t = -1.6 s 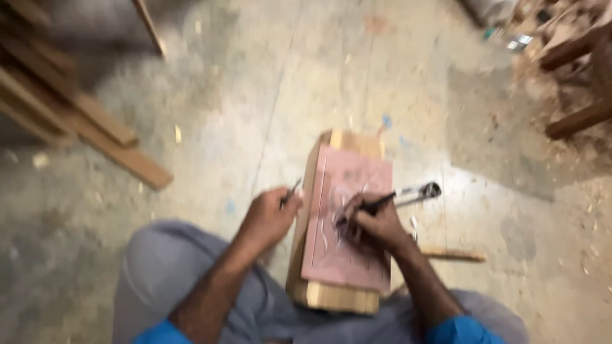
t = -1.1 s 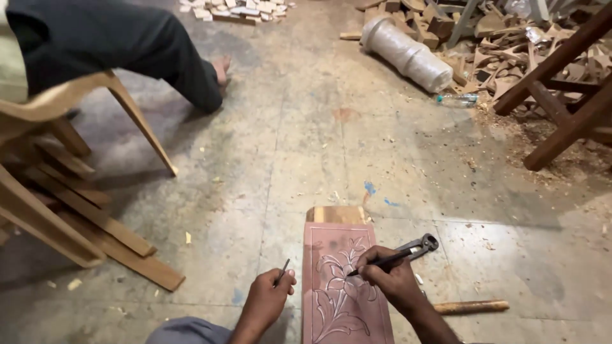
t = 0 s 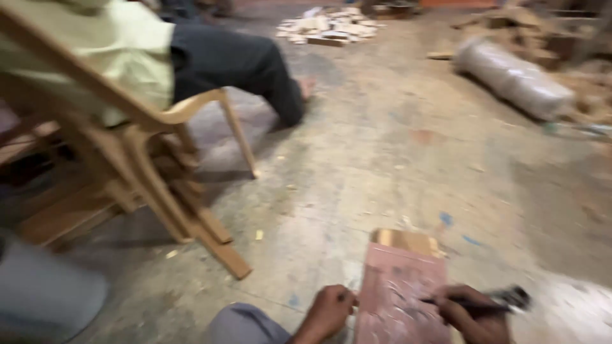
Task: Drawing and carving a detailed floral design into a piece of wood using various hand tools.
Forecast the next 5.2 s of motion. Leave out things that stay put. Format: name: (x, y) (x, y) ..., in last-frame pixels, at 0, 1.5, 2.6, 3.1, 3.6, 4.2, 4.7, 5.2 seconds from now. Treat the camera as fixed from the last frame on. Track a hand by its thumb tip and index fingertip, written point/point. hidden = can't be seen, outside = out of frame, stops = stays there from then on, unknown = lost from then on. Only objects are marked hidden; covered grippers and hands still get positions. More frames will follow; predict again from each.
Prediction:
black marker pen with white end: (466, 304) (401, 285) (402, 286) (402, 286) (396, 285) (394, 282) (394, 286) (399, 287)
thin metal carving chisel: (344, 294) (335, 282) stops
left hand: (354, 295)/(352, 306) (343, 284)/(341, 295) stops
right hand: (446, 306)/(445, 301) (384, 288)/(383, 286) (385, 288)/(383, 286) (385, 289)/(383, 287) (377, 288)/(376, 283) (376, 284)/(376, 278) (376, 288)/(374, 284) (380, 290)/(378, 287)

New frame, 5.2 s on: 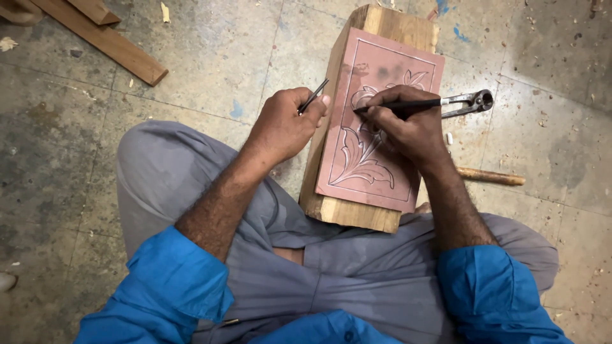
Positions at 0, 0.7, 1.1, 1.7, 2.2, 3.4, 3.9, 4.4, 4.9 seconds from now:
black marker pen with white end: (401, 105) (402, 105) (489, 128) (431, 176) stops
right hand: (373, 109)/(371, 104) (379, 107)/(377, 102) (466, 116)/(462, 113) (412, 161)/(415, 156) stops

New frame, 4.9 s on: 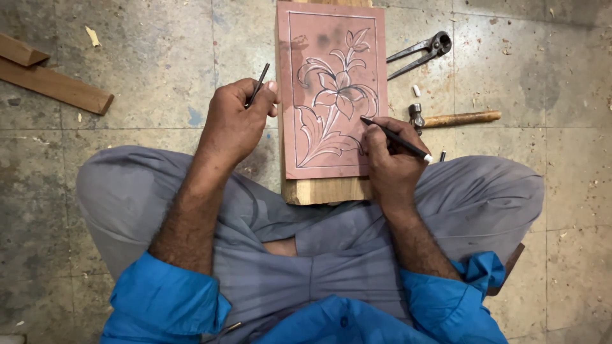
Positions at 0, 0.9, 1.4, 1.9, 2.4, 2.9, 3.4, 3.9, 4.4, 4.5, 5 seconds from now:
black marker pen with white end: (396, 139) (404, 140) (407, 139) (409, 137) (408, 137) (407, 134) (409, 140) (423, 113) (416, 38) (414, 39) (409, 37)
right hand: (374, 127)/(376, 122) (382, 128)/(383, 124) (385, 126)/(387, 122) (388, 124)/(392, 120) (388, 124)/(391, 119) (387, 121)/(390, 114) (388, 127)/(389, 124) (399, 99)/(399, 97) (401, 28)/(399, 25) (399, 29)/(397, 26) (392, 26)/(391, 25)

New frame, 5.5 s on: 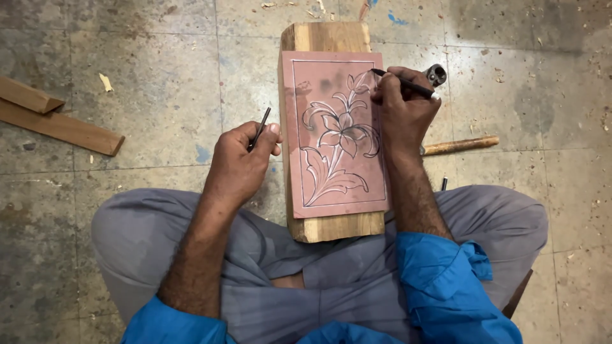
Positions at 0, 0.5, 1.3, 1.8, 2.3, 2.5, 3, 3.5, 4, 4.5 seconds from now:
right hand: (389, 75)/(388, 71) (388, 72)/(388, 68) (387, 74)/(386, 70) (382, 77)/(381, 73) (382, 77)/(380, 73) (381, 78)/(379, 74) (384, 76)/(381, 73) (380, 81)/(377, 78) (380, 83)/(377, 83) (384, 76)/(381, 75)

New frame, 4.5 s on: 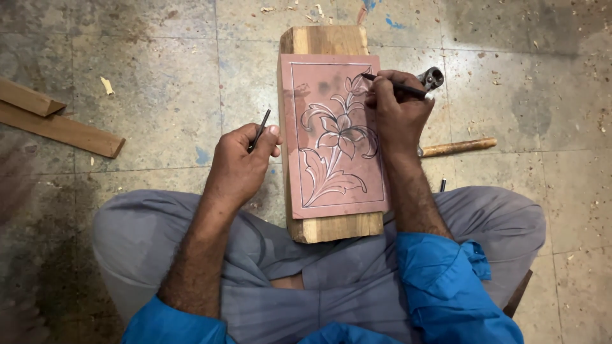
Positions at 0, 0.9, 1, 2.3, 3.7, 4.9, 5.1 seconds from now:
black marker pen with white end: (396, 85) (417, 82) (432, 82) (372, 101) stops
right hand: (381, 77)/(378, 76) (403, 73)/(401, 66) (415, 70)/(414, 67) (346, 104)/(346, 98) stops

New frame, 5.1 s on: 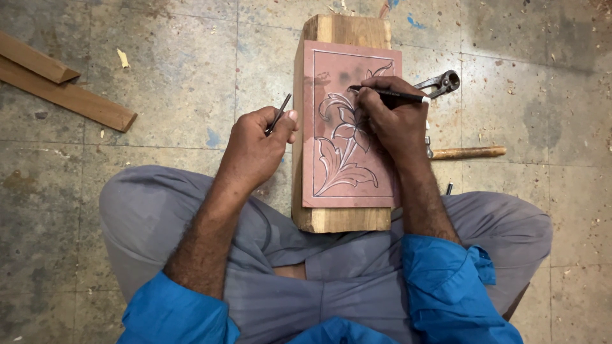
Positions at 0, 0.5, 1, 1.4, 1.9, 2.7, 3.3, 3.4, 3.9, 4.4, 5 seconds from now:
black marker pen with white end: (390, 94) (405, 93) (423, 119) (422, 116) (420, 116) (420, 115) (424, 116) (421, 113) (413, 112) (420, 114) (422, 118)
right hand: (365, 92)/(365, 85) (379, 90)/(378, 85) (400, 108)/(398, 107) (399, 107)/(398, 105) (399, 108)/(396, 105) (398, 107)/(396, 104) (400, 106)/(398, 104) (397, 104)/(397, 100) (390, 103)/(391, 97) (398, 106)/(396, 102) (400, 107)/(397, 106)

